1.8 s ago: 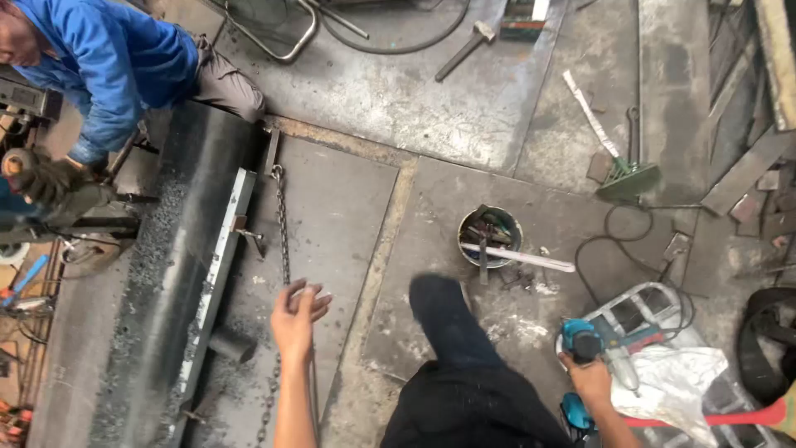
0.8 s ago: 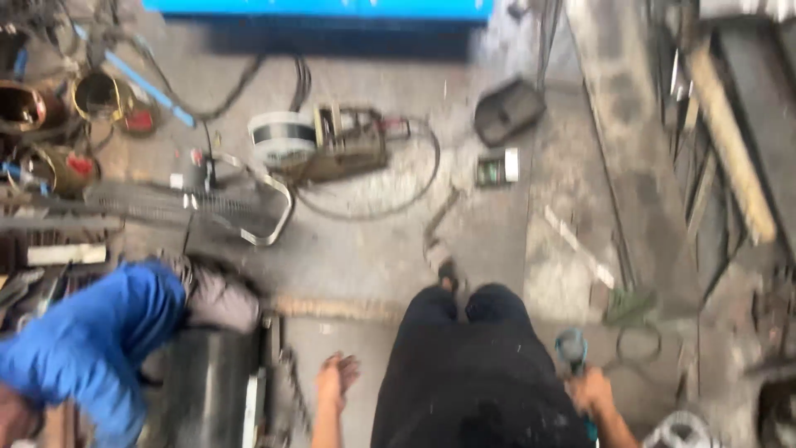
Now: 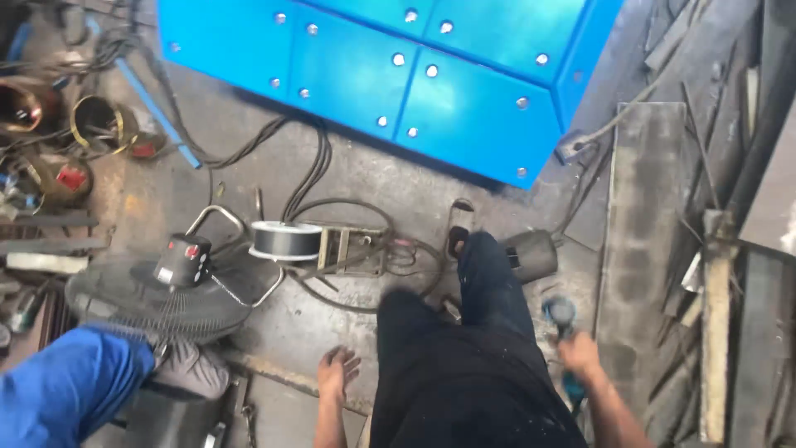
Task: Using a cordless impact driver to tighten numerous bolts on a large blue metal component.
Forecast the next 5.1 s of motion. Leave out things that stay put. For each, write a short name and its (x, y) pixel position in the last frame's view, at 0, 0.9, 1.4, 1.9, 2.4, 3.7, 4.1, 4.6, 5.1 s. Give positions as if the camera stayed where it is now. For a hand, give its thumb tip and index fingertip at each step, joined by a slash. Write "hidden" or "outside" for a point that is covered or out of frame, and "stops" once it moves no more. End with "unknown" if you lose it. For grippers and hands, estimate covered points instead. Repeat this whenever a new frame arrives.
teal cordless impact driver: (561, 316) (581, 158) (574, 130) (533, 31) outside outside outside outside outside
left hand: (344, 350)/(342, 347) (289, 197)/(292, 198) (333, 204)/(334, 203) outside outside outside outside stops
right hand: (551, 347)/(563, 349) (556, 179)/(571, 207) (549, 155)/(565, 173) (516, 44)/(528, 55) outside outside outside outside outside

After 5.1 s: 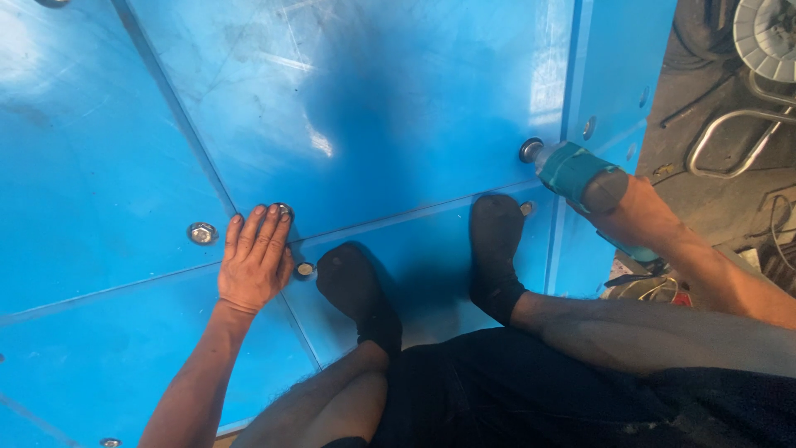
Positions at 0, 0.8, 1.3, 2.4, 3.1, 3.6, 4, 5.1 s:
teal cordless impact driver: (582, 177) outside outside outside outside outside outside outside
left hand: (284, 248)/(284, 215) (280, 261)/(276, 223) (288, 264)/(277, 221) (290, 264)/(277, 222) stops
right hand: (577, 202)/(595, 204) (637, 57)/(668, 76) (249, 10)/(284, 4) outside outside outside outside outside

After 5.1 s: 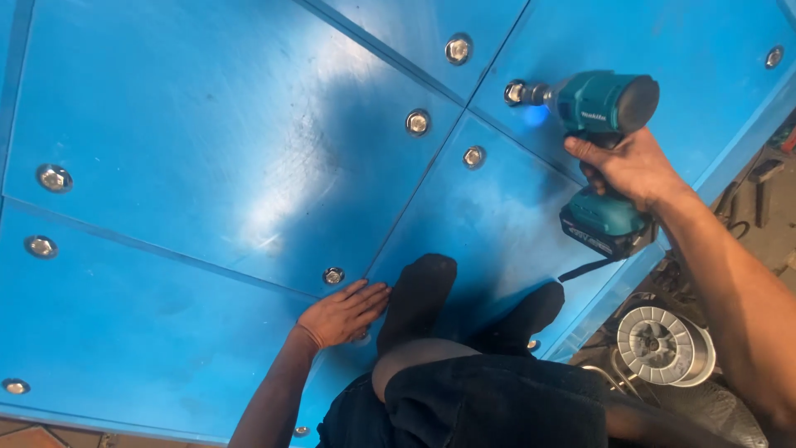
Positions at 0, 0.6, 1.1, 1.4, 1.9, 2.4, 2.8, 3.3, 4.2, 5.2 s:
teal cordless impact driver: (603, 105) (571, 103) (562, 103) (556, 102) (548, 101) (547, 100) (552, 100) (770, 211) (633, 223) hidden
left hand: (369, 329)/(386, 299) (370, 331)/(387, 300) (367, 333)/(383, 300) (367, 330)/(383, 298) (367, 329)/(382, 298) (370, 326)/(385, 299) (371, 327)/(385, 302) (405, 292)/(420, 274) (426, 179)/(441, 162) outside
right hand: (563, 146)/(578, 152) (550, 146)/(564, 134) (556, 144)/(565, 126) (553, 144)/(566, 130) (550, 142)/(568, 131) (551, 142)/(567, 132) (557, 140)/(571, 121) (727, 248)/(755, 290) (633, 252)/(632, 249) unknown

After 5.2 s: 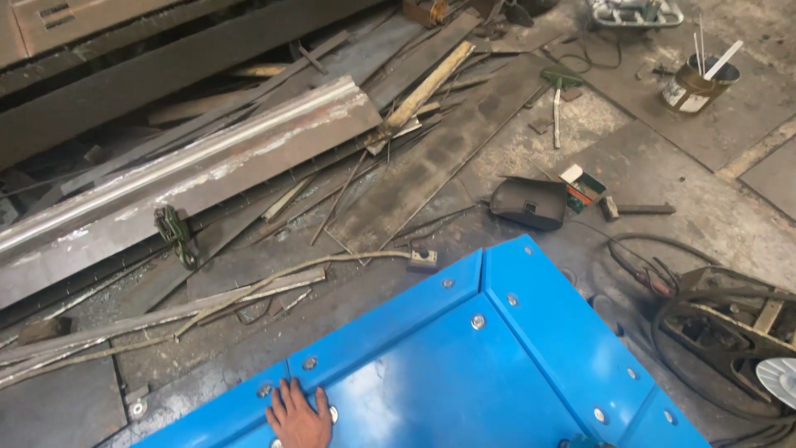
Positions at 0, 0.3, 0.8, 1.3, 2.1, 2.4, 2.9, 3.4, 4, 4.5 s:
teal cordless impact driver: hidden hidden outside (510, 319) (503, 321) (505, 324) (515, 332) (508, 323) (500, 315) (402, 354)
left hand: (321, 390)/(294, 378) (324, 382)/(298, 372) (309, 383)/(286, 370) (307, 383)/(284, 371) (304, 380)/(282, 370) (304, 381)/(282, 372) (303, 379)/(281, 371) (303, 379)/(281, 371) (301, 383)/(278, 372) (334, 440)/(283, 416)

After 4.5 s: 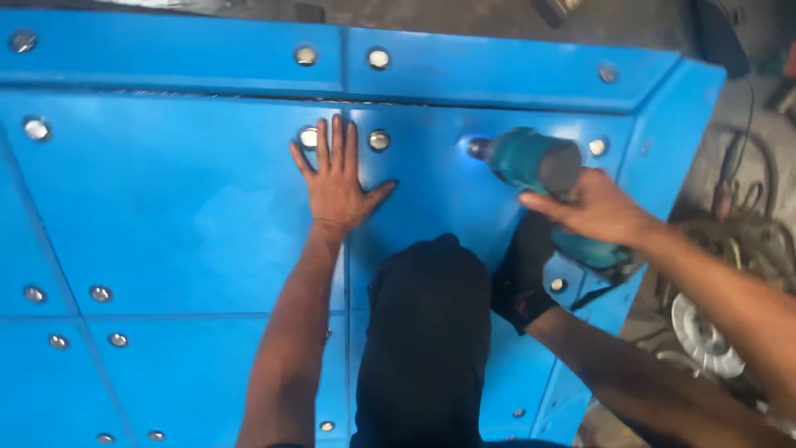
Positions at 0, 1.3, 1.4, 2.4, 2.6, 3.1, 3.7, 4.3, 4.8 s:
teal cordless impact driver: (536, 161) (406, 172) (404, 164) (393, 162) (393, 161) (390, 162) (394, 163) (440, 29) (395, 10)
left hand: (394, 185)/(348, 127) (378, 190)/(331, 136) (377, 189)/(330, 135) (382, 187)/(335, 134) (388, 190)/(342, 133) (357, 168)/(346, 136) (352, 166)/(346, 134) (347, 170)/(334, 139) (384, 95)/(343, 36)
right hand: (523, 204)/(553, 216) (437, 140)/(411, 131) (448, 147)/(416, 130) (423, 185)/(416, 162) (421, 178)/(415, 156) (424, 176)/(419, 155) (426, 176)/(422, 157) (439, 81)/(495, 95) (395, 53)/(422, 62)

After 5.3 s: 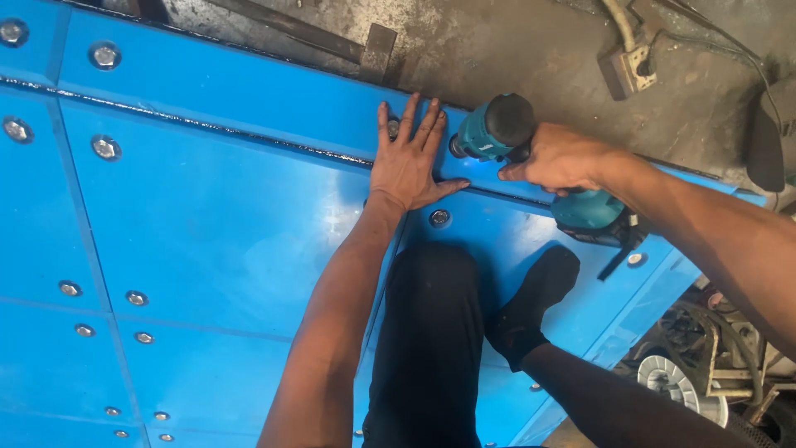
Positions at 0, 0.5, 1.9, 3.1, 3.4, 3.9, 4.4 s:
teal cordless impact driver: (495, 128) (497, 129) (764, 213) (722, 197) (725, 196) (727, 194) (719, 193)
right hand: (499, 174)/(520, 173) (504, 177)/(531, 178) (759, 222)/(735, 255) (698, 238)/(711, 250) (701, 238)/(730, 257) (700, 235)/(733, 252) (698, 236)/(726, 251)

